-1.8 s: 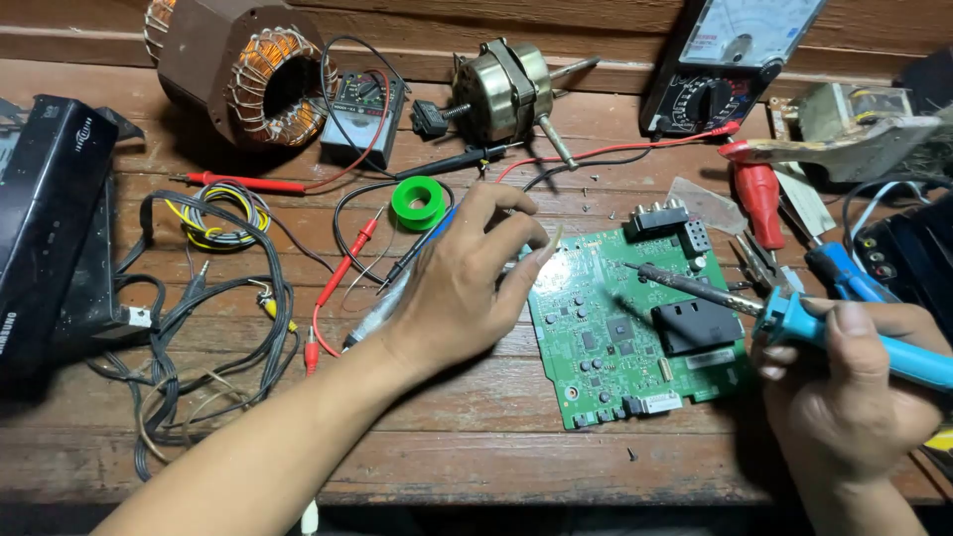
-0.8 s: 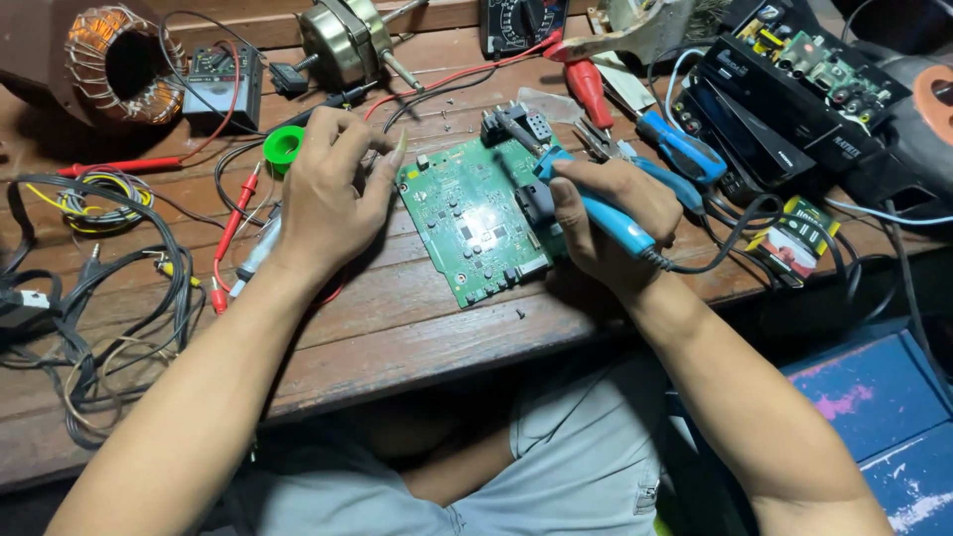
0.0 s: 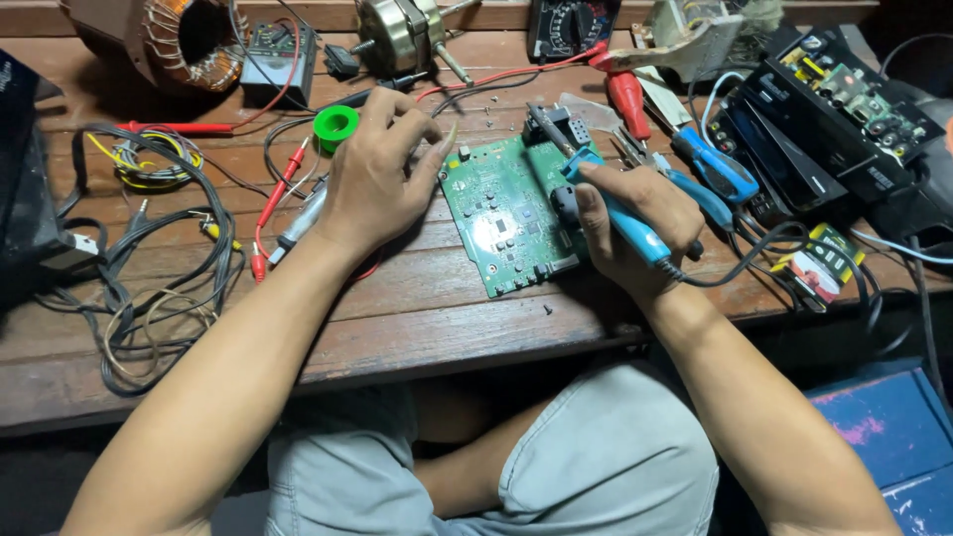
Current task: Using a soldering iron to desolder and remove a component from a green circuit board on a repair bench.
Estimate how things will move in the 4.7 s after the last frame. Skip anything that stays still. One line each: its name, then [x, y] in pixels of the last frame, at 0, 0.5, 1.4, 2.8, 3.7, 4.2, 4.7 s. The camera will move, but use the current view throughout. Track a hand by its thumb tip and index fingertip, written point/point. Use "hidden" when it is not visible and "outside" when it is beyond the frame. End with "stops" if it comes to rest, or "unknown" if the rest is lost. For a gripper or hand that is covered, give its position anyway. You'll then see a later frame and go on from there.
blue-handled soldering iron: [585, 167] [595, 167] [649, 210] [630, 257] [630, 245] [609, 223] [610, 233]
thin pale tweezers: [451, 137] [456, 142] [467, 133] [486, 123] stops
left hand: [446, 140]/[430, 141] [449, 152]/[434, 141] [463, 140]/[451, 140] [481, 132]/[477, 127] stops
right hand: [583, 189]/[586, 169] [589, 182]/[584, 159] [699, 269]/[664, 215] [654, 287]/[636, 241] [647, 253]/[642, 235] [628, 220]/[620, 213] [629, 234]/[618, 227]

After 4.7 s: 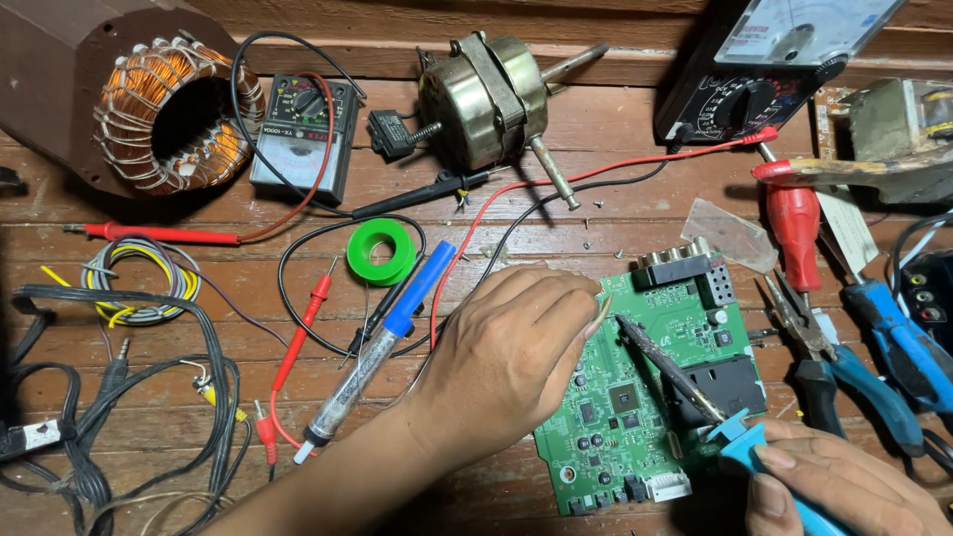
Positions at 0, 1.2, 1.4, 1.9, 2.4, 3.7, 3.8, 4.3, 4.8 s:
blue-handled soldering iron: [740, 441] [759, 439] [750, 440] [741, 440] [774, 444] [756, 441] [757, 440] [792, 447] [781, 445]
left hand: [590, 319]/[585, 323] [585, 314]/[575, 324] [586, 316]/[576, 323] [585, 318]/[579, 324] [582, 313]/[574, 326] [582, 316]/[574, 326] [579, 315]/[571, 328] [558, 319]/[559, 328] [564, 317]/[565, 327]
right hand: [771, 457]/[754, 437] [796, 506]/[781, 444] [818, 528]/[769, 450] [812, 525]/[766, 452] [796, 453]/[747, 459] [796, 471]/[754, 434] [779, 450]/[750, 432] [805, 502]/[769, 470] [843, 535]/[803, 450]

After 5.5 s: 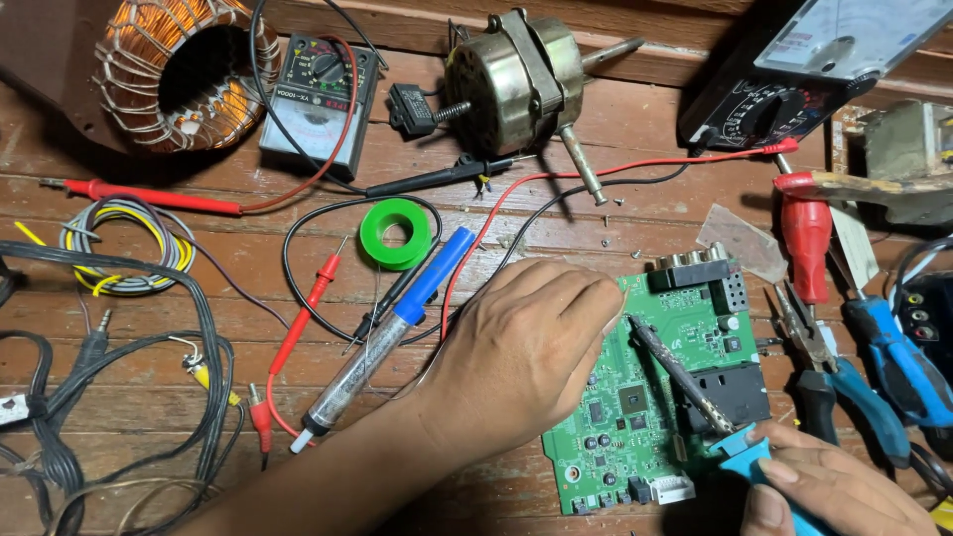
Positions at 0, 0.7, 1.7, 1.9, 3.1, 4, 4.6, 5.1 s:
right hand: [789, 516]/[760, 458] [797, 531]/[763, 461] [791, 534]/[761, 454] [773, 514]/[756, 451] [788, 530]/[757, 454] [793, 535]/[761, 456] [777, 503]/[759, 439] [792, 528]/[761, 453]

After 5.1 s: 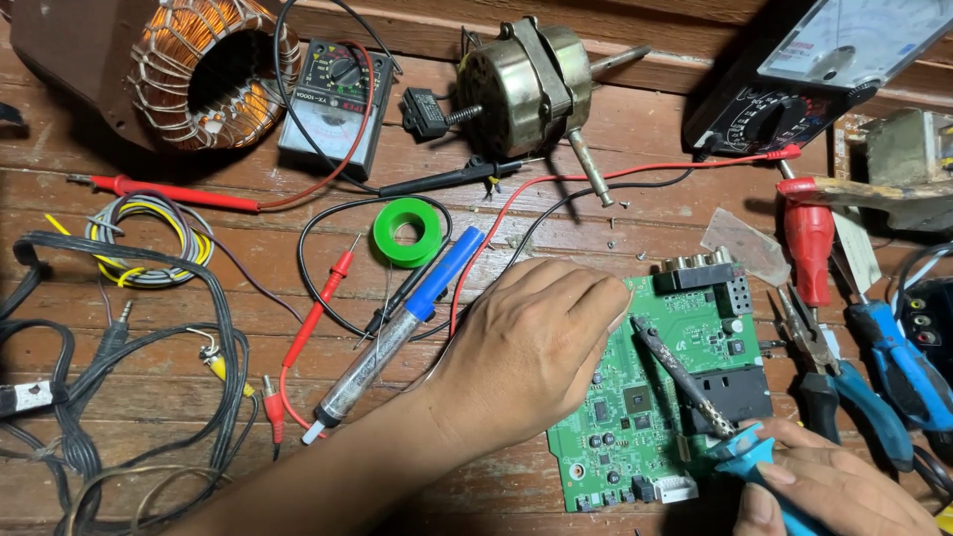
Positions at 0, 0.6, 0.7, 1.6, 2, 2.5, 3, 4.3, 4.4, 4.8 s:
left hand: [598, 315]/[598, 323] [595, 316]/[600, 325] [595, 318]/[597, 323] [621, 326]/[613, 329] [623, 331]/[613, 331] [624, 333]/[612, 332] [619, 328]/[613, 330] stops
right hand: [794, 530]/[763, 455] [771, 527]/[751, 462] [788, 533]/[758, 461] [783, 483]/[798, 444] [764, 480]/[779, 443] [758, 484]/[771, 436] [758, 494]/[761, 437] [746, 486]/[752, 435] [746, 486]/[749, 432] [770, 478]/[769, 435]

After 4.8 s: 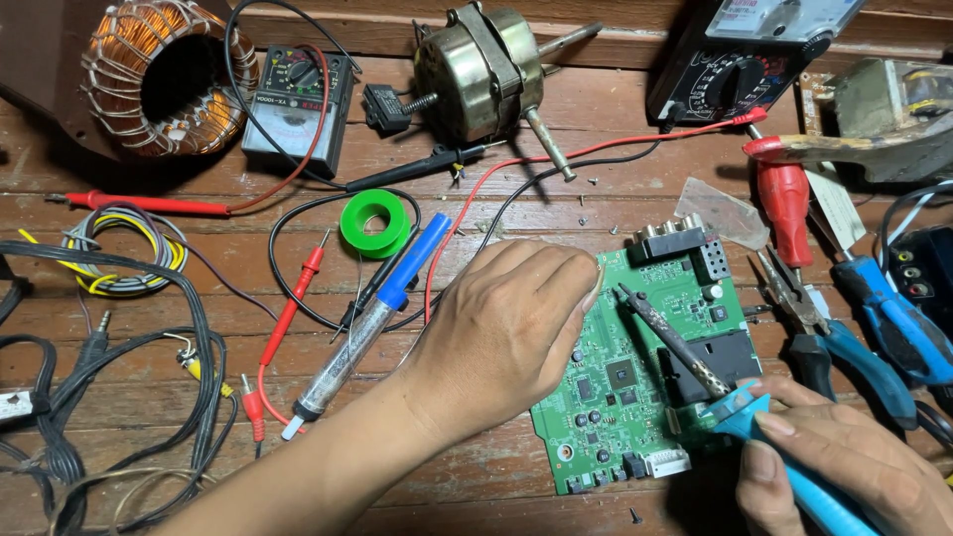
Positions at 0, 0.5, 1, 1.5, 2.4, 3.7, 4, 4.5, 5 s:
blue-handled soldering iron: [739, 411] [726, 412] [724, 412] [724, 412] [745, 415] [724, 411] [731, 422] [771, 455] [805, 433]
right hand: [762, 440]/[756, 396] [744, 439]/[740, 400] [739, 450]/[734, 391] [743, 442]/[741, 399] [772, 443]/[778, 401] [748, 444]/[751, 398] [756, 446]/[755, 416] [788, 485]/[795, 460] [848, 467]/[843, 432]

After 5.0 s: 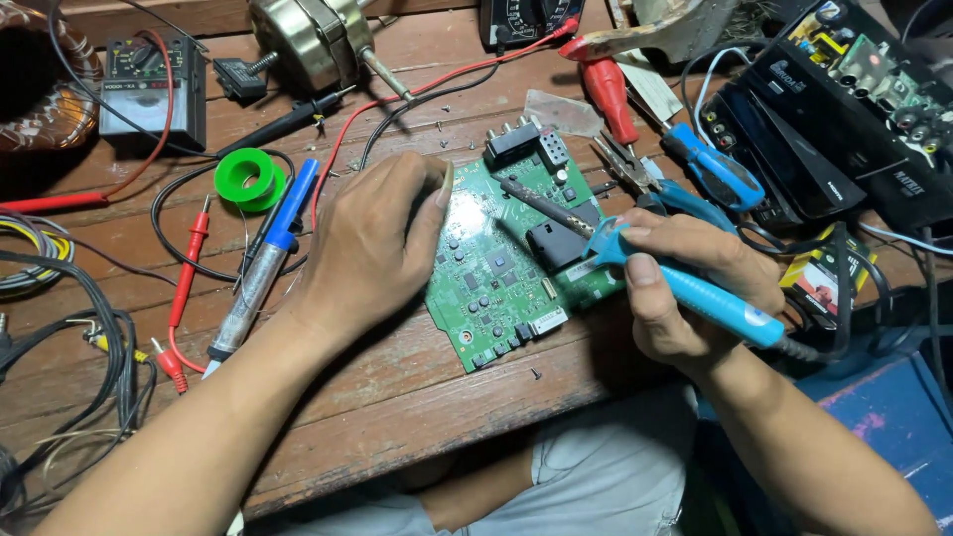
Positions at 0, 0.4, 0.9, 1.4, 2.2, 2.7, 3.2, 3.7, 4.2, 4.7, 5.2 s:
blue-handled soldering iron: [614, 243] [636, 230] [661, 223] [657, 220] [608, 241] [596, 243] [586, 246] [572, 255] [566, 264] [573, 266] [574, 266]
green circuit board: [515, 252] [515, 252] [515, 252] [515, 252] [515, 252] [515, 252] [515, 252] [515, 252] [515, 252] [507, 250] [498, 243]
right hand: [642, 255]/[640, 234] [660, 249]/[665, 226] [691, 221]/[694, 219] [685, 219]/[687, 210] [622, 245]/[632, 225] [610, 253]/[616, 231] [601, 251]/[606, 228] [583, 280]/[582, 248] [566, 287]/[574, 258] [578, 290]/[582, 260] [581, 291]/[585, 258]

